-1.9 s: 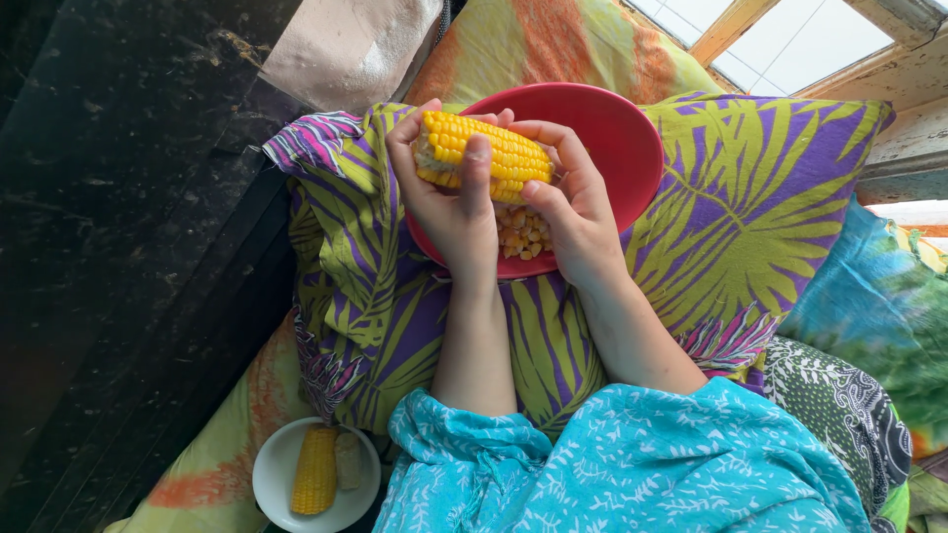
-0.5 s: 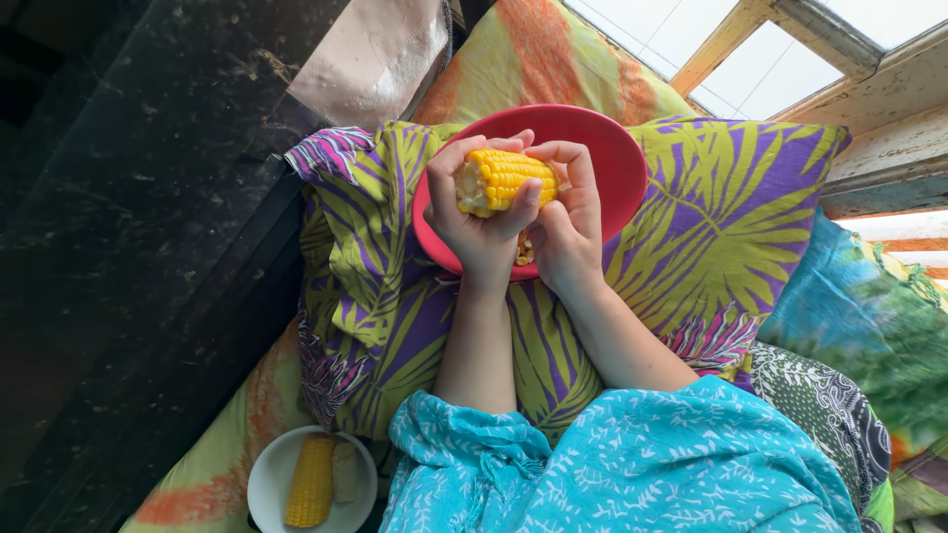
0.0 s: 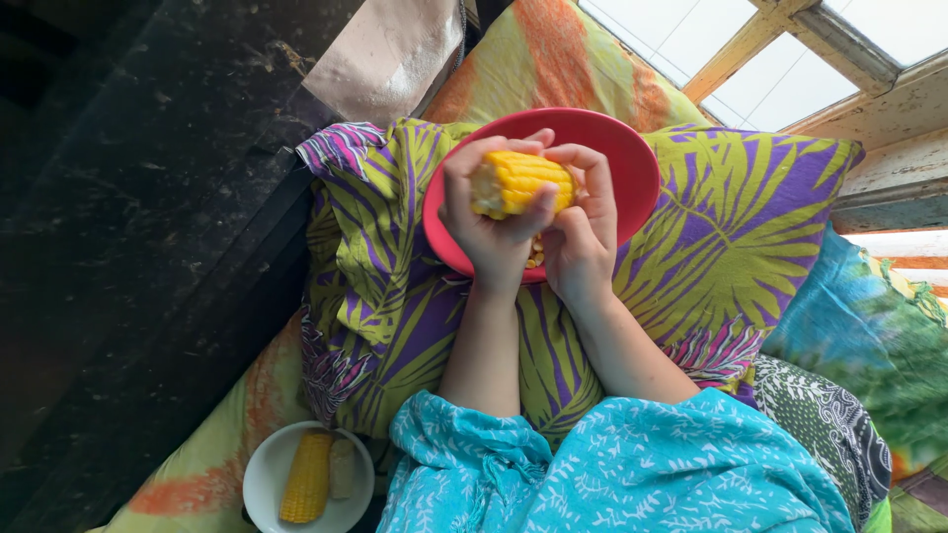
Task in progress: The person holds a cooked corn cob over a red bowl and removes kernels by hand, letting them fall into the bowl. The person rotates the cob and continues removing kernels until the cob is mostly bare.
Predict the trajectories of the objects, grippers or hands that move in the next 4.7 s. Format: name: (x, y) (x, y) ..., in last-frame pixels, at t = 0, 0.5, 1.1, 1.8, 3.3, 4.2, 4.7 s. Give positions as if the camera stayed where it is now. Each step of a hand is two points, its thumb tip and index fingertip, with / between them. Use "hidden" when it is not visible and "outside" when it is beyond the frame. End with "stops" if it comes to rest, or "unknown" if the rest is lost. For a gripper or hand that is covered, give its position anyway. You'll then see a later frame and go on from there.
partly shelled yellow corn cob: (521, 184) (489, 172) (515, 186) (490, 150) (512, 172) (540, 195) (516, 187)
left hand: (552, 184)/(496, 141) (477, 156)/(441, 131) (556, 180)/(492, 141) (464, 152)/(437, 117) (536, 159)/(490, 135) (574, 198)/(525, 147) (521, 178)/(484, 146)
right hand: (553, 208)/(556, 150) (531, 206)/(532, 140) (540, 202)/(545, 158) (587, 166)/(565, 165) (538, 207)/(541, 153) (559, 213)/(578, 169) (553, 222)/(560, 157)

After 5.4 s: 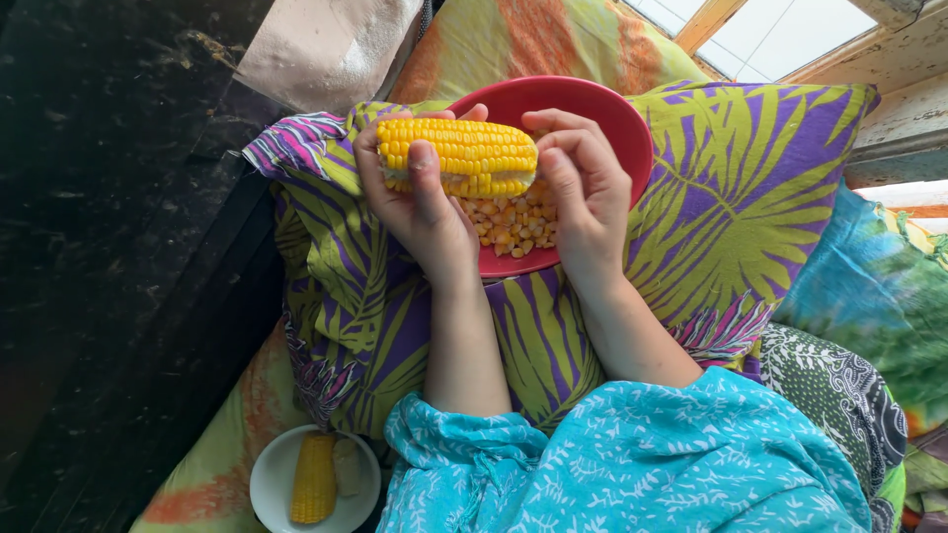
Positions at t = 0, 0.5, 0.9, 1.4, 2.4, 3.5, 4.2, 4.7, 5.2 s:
partly shelled yellow corn cob: (456, 157) (471, 156) (479, 154) (487, 162) (503, 183) (471, 159) (475, 160) (448, 173) (449, 165)
left hand: (419, 145)/(402, 116) (455, 147)/(426, 117) (469, 140)/(440, 100) (500, 154)/(459, 112) (533, 172)/(484, 135) (435, 145)/(418, 119) (451, 134)/(434, 122) (417, 161)/(389, 133) (416, 149)/(359, 122)
right hand: (548, 157)/(539, 162) (511, 190)/(519, 123) (521, 183)/(521, 128) (519, 191)/(516, 122) (525, 183)/(529, 143) (581, 187)/(571, 206) (535, 191)/(518, 179) (549, 181)/(555, 188) (559, 214)/(548, 190)

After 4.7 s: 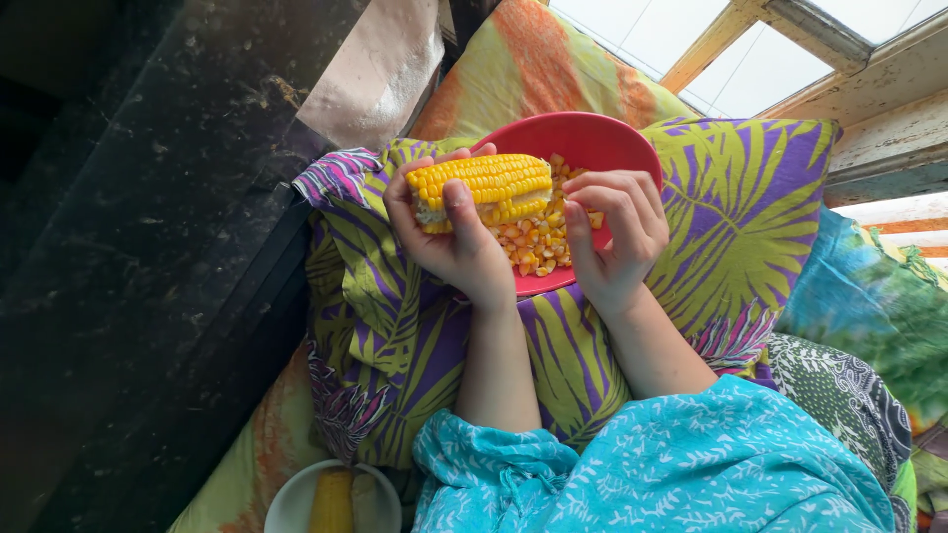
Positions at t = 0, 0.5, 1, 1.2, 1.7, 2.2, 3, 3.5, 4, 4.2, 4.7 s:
partly shelled yellow corn cob: (480, 191) (480, 184) (479, 191) (480, 192) (486, 192) (502, 192) (509, 225) (494, 216) (483, 207) (486, 211) (473, 218)
left hand: (454, 181)/(423, 157) (452, 170)/(397, 148) (446, 169)/(417, 146) (453, 174)/(424, 148) (464, 173)/(430, 145) (502, 177)/(460, 143) (477, 208)/(469, 199) (453, 204)/(448, 191) (461, 202)/(435, 191) (492, 206)/(447, 194) (412, 206)/(404, 186)
right hand: (571, 196)/(577, 202) (584, 224)/(573, 203) (522, 229)/(515, 200) (520, 229)/(511, 204) (531, 226)/(544, 206) (535, 222)/(524, 150) (541, 237)/(535, 180) (545, 239)/(547, 161) (529, 224)/(543, 209) (531, 221)/(541, 214) (568, 205)/(562, 201)

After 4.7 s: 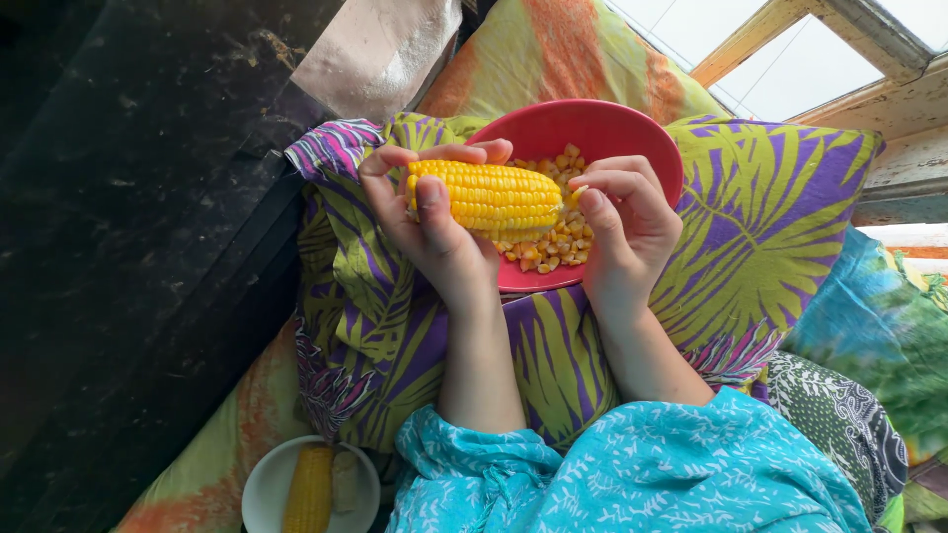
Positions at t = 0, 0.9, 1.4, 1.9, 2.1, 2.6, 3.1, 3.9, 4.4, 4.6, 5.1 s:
partly shelled yellow corn cob: (484, 198) (468, 196) (496, 199) (518, 149) (528, 162) (552, 174) (575, 196) (581, 162) (510, 185) (512, 185) (531, 195)
left hand: (421, 180)/(414, 157) (397, 169)/(398, 155) (451, 156)/(434, 152) (463, 149)/(523, 102) (457, 141)/(517, 107) (492, 148)/(541, 115) (552, 165)/(583, 146) (517, 177)/(544, 135) (501, 158)/(509, 134) (493, 155)/(507, 131) (525, 142)/(541, 144)
right hand: (586, 194)/(580, 189) (719, 336)/(749, 276) (517, 277)/(551, 166) (541, 217)/(561, 146) (563, 197)/(580, 157) (559, 209)/(568, 172) (582, 222)/(599, 131) (591, 191)/(605, 131) (543, 210)/(526, 171) (541, 216)/(528, 163) (550, 217)/(572, 152)

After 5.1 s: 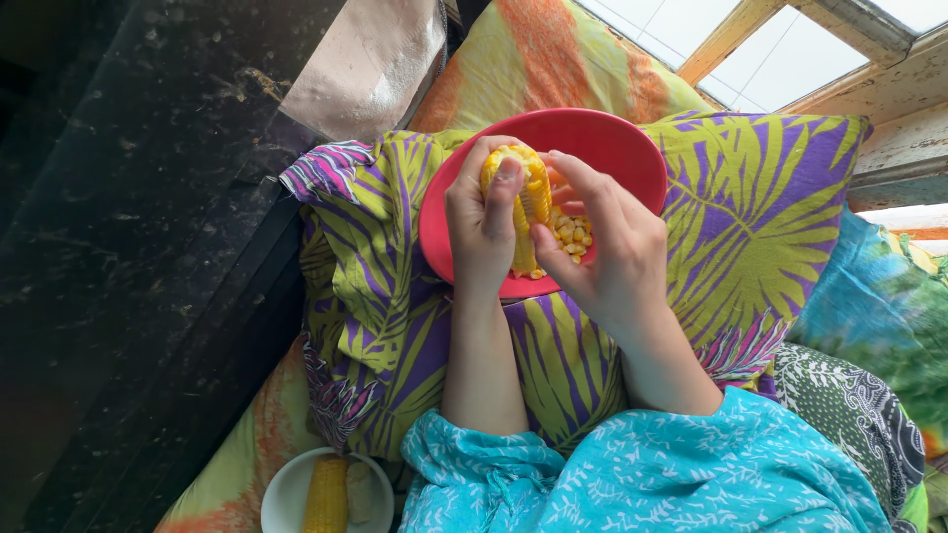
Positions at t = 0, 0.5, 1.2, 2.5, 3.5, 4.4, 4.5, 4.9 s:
partly shelled yellow corn cob: (517, 206) (517, 211) (521, 219) (516, 210) (485, 204) (393, 206) (418, 192) (499, 204)
left hand: (506, 155)/(523, 156) (506, 157)/(529, 170) (521, 157)/(538, 178) (475, 148)/(512, 166) (452, 157)/(479, 144) (335, 200)/(355, 169) (357, 185)/(384, 155) (477, 191)/(464, 163)
right hand: (535, 226)/(550, 163) (533, 226)/(534, 162) (540, 230)/(530, 160) (534, 220)/(521, 187) (576, 207)/(577, 202) (502, 175)/(496, 158) (522, 160)/(500, 166) (545, 229)/(526, 181)

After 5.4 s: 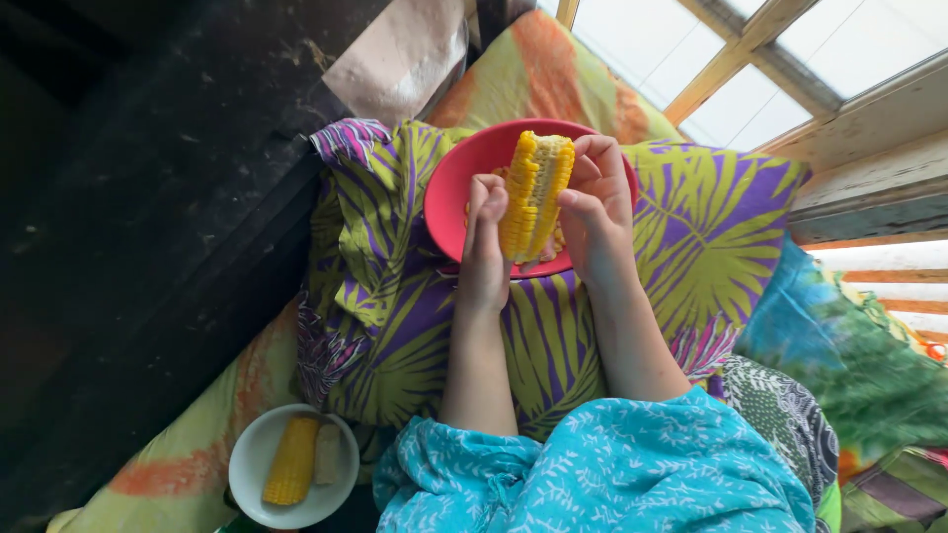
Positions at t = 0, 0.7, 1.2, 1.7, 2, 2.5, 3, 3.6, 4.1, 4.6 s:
partly shelled yellow corn cob: (535, 197) (485, 171) (482, 179) (504, 183) (515, 173) (499, 149) (494, 158) (501, 159) (523, 168) (496, 161)
left hand: (489, 199)/(508, 185) (465, 177)/(459, 144) (468, 192)/(439, 130) (501, 181)/(473, 132) (518, 170)/(488, 115) (480, 161)/(464, 104) (484, 159)/(463, 113) (489, 162)/(470, 109) (518, 170)/(504, 117) (480, 163)/(467, 113)
right hand: (559, 191)/(574, 149) (524, 204)/(524, 175) (498, 241)/(515, 169) (518, 225)/(513, 168) (524, 206)/(518, 166) (529, 192)/(525, 151) (528, 199)/(519, 158) (518, 206)/(522, 157) (526, 212)/(526, 159) (524, 208)/(512, 157)

